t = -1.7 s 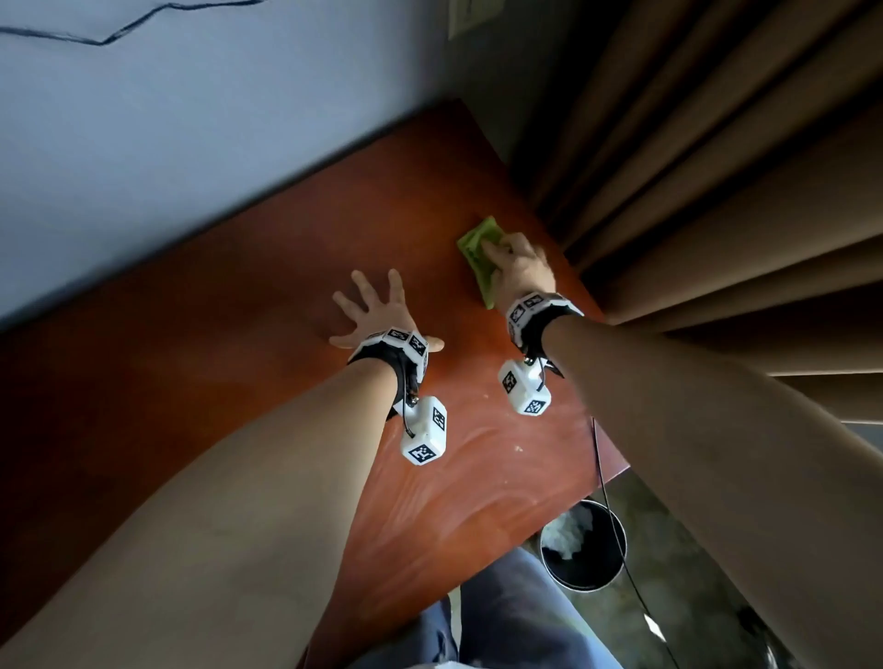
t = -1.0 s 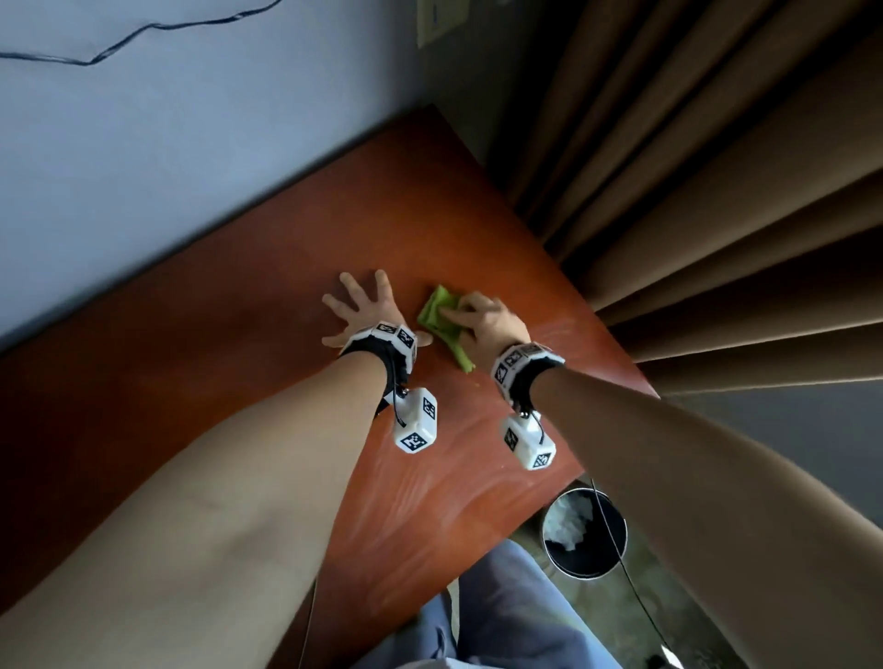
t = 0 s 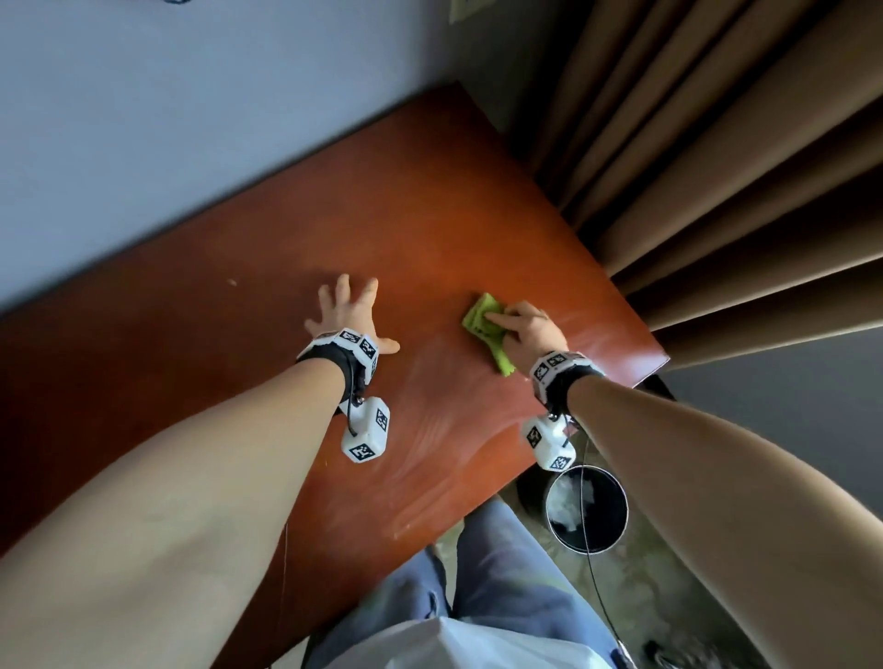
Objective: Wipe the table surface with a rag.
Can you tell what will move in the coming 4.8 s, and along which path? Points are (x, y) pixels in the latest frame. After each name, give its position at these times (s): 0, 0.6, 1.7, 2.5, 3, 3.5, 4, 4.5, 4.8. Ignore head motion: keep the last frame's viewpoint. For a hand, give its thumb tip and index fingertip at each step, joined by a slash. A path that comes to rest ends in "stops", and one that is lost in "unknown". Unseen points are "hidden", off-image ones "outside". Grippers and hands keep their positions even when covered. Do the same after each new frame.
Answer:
green rag: (486, 327) (399, 382) (400, 343) (297, 387) (349, 433) (351, 533) (367, 571) (328, 620) (390, 534)
left hand: (398, 346)/(374, 281) (376, 384)/(349, 312) (278, 503)/(216, 449) (278, 522)/(213, 463) (288, 582)/(216, 511) (297, 595)/(222, 515) (306, 595)/(233, 517) (288, 602)/(268, 511) (323, 602)/(271, 509)
right hand: (510, 336)/(483, 317) (422, 383)/(393, 375) (425, 353)/(397, 326) (318, 398)/(294, 377) (377, 436)/(345, 422) (365, 528)/(344, 531) (385, 570)/(360, 572) (332, 618)/(308, 598) (395, 537)/(378, 519)

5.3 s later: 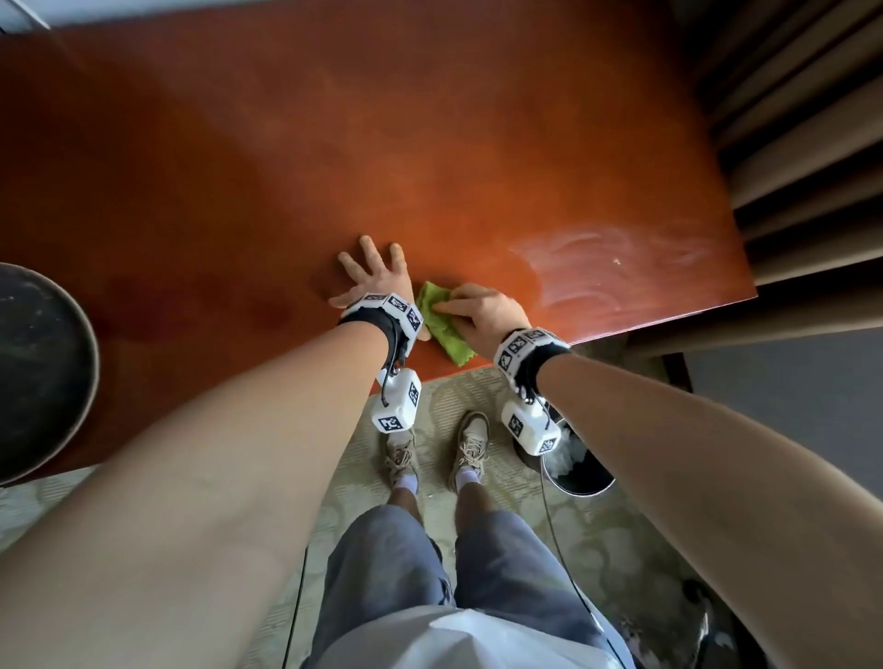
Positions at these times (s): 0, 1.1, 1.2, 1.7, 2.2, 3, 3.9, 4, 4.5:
green rag: (440, 319) (479, 281) (449, 328) (571, 294) (516, 317) (595, 283) (582, 216) (549, 242) (723, 255)
left hand: (428, 341)/(394, 249) (429, 341)/(395, 249) (423, 336)/(398, 252) (455, 358)/(432, 262) (453, 355)/(432, 261) (506, 320)/(472, 240) (544, 292)/(505, 204) (543, 292)/(506, 204) (604, 293)/(577, 202)
right hand: (450, 317)/(433, 308) (503, 286)/(483, 264) (469, 331)/(448, 314) (590, 311)/(573, 281) (528, 331)/(510, 310) (611, 291)/(600, 275) (603, 240)/(587, 212) (575, 256)/(552, 234) (735, 274)/(723, 251)

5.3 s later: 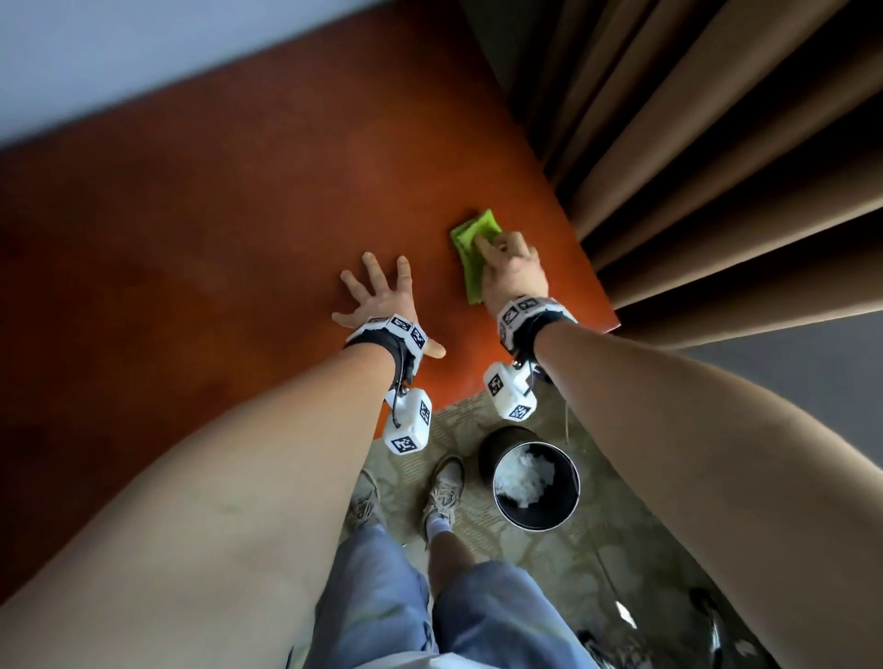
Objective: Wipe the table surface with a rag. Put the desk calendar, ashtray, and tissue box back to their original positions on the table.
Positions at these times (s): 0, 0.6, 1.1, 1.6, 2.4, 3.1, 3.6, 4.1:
green rag: (473, 250) (591, 289) (460, 347) (380, 391) (251, 441) outside outside outside
left hand: (445, 358)/(403, 263) (444, 358)/(402, 263) (405, 382)/(376, 293) (286, 467)/(249, 371) (240, 495)/(199, 397) outside outside outside
right hand: (498, 270)/(481, 238) (605, 309)/(602, 280) (482, 369)/(474, 337) (401, 408)/(387, 380) (280, 445)/(256, 423) (2, 500)/outside outside outside

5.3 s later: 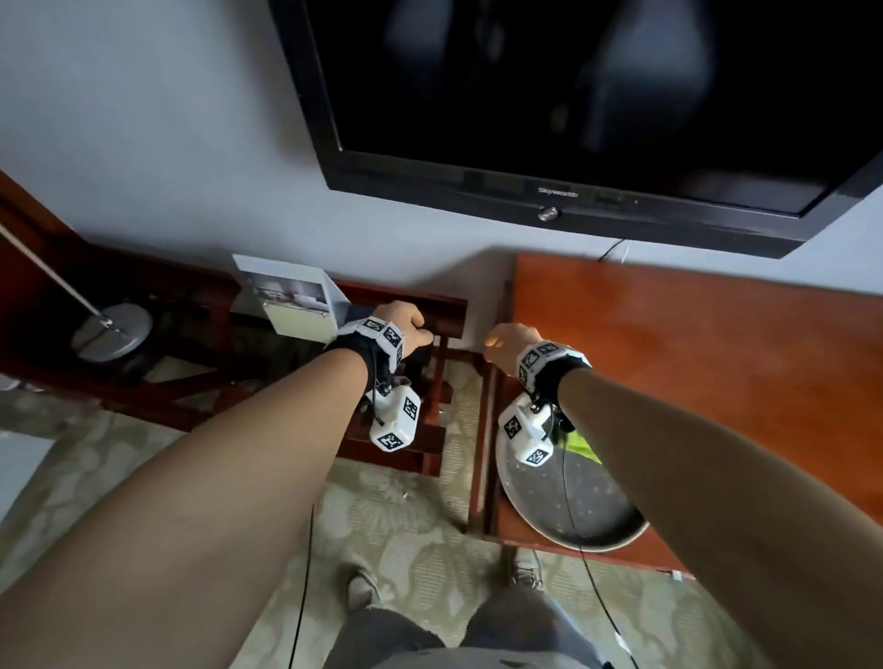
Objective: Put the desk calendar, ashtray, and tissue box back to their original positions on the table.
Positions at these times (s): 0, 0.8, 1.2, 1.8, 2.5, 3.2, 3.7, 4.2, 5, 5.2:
desk calendar with a room photo: (292, 298) (292, 298) (292, 298) (272, 288) (320, 259) outside outside outside outside outside
left hand: (434, 332)/(424, 323) (228, 278)/(226, 264) (259, 277)/(261, 257) (236, 245)/(241, 248) (275, 125)/(269, 139) outside outside outside outside outside
right hand: (491, 350)/(491, 344) (303, 285)/(308, 281) (312, 276)/(312, 264) (285, 249)/(290, 251) (380, 178)/(406, 172) outside outside outside outside outside

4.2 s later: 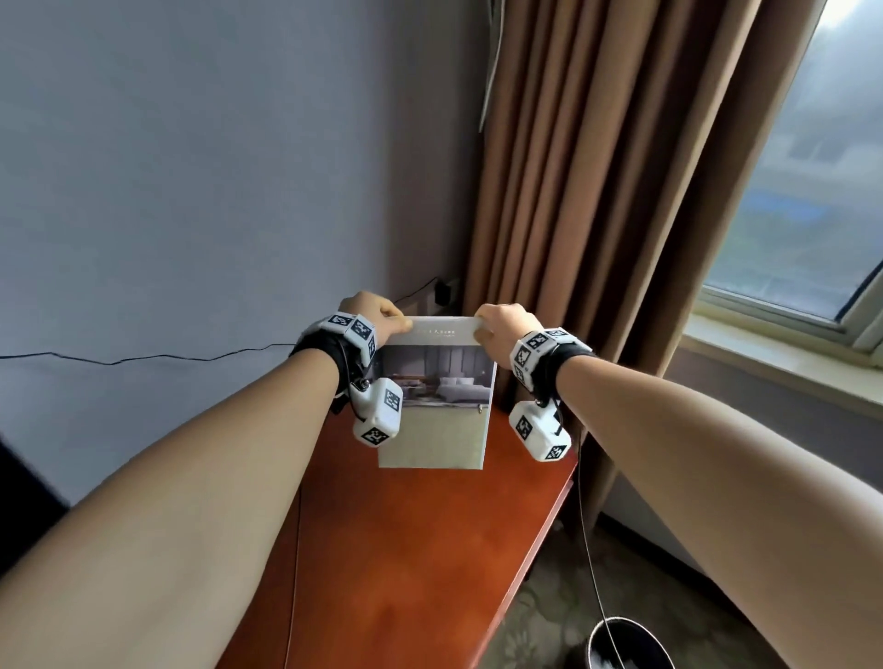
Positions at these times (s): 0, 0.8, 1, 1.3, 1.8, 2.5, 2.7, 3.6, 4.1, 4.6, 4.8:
desk calendar with a room photo: (435, 393) (424, 348) (416, 348) (410, 352) (414, 344) (412, 335) stops
left hand: (409, 325)/(405, 325) (405, 298)/(404, 304) (400, 298)/(399, 302) (392, 299)/(390, 305) (404, 293)/(390, 287) (351, 403)/(312, 385) (241, 494)/(188, 472) unknown
right hand: (482, 331)/(478, 324) (453, 296)/(448, 296) (441, 298)/(436, 296) (432, 299)/(429, 298) (442, 285)/(436, 279) (394, 369)/(370, 352) (307, 435)/(275, 416) outside outside outside outside

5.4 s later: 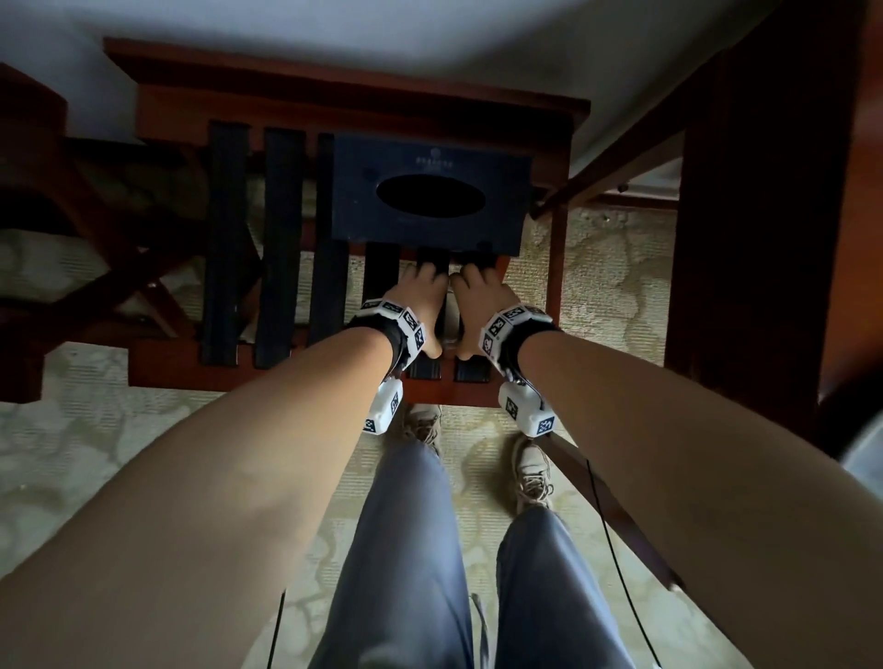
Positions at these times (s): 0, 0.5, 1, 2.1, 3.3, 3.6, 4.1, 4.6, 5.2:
square glass ashtray: (448, 317) (646, 231) hidden hidden outside outside outside outside hidden
left hand: (431, 359)/(434, 291) (601, 352)/(607, 184) unknown
right hand: (464, 362)/(459, 287) (649, 360)/(659, 169) unknown

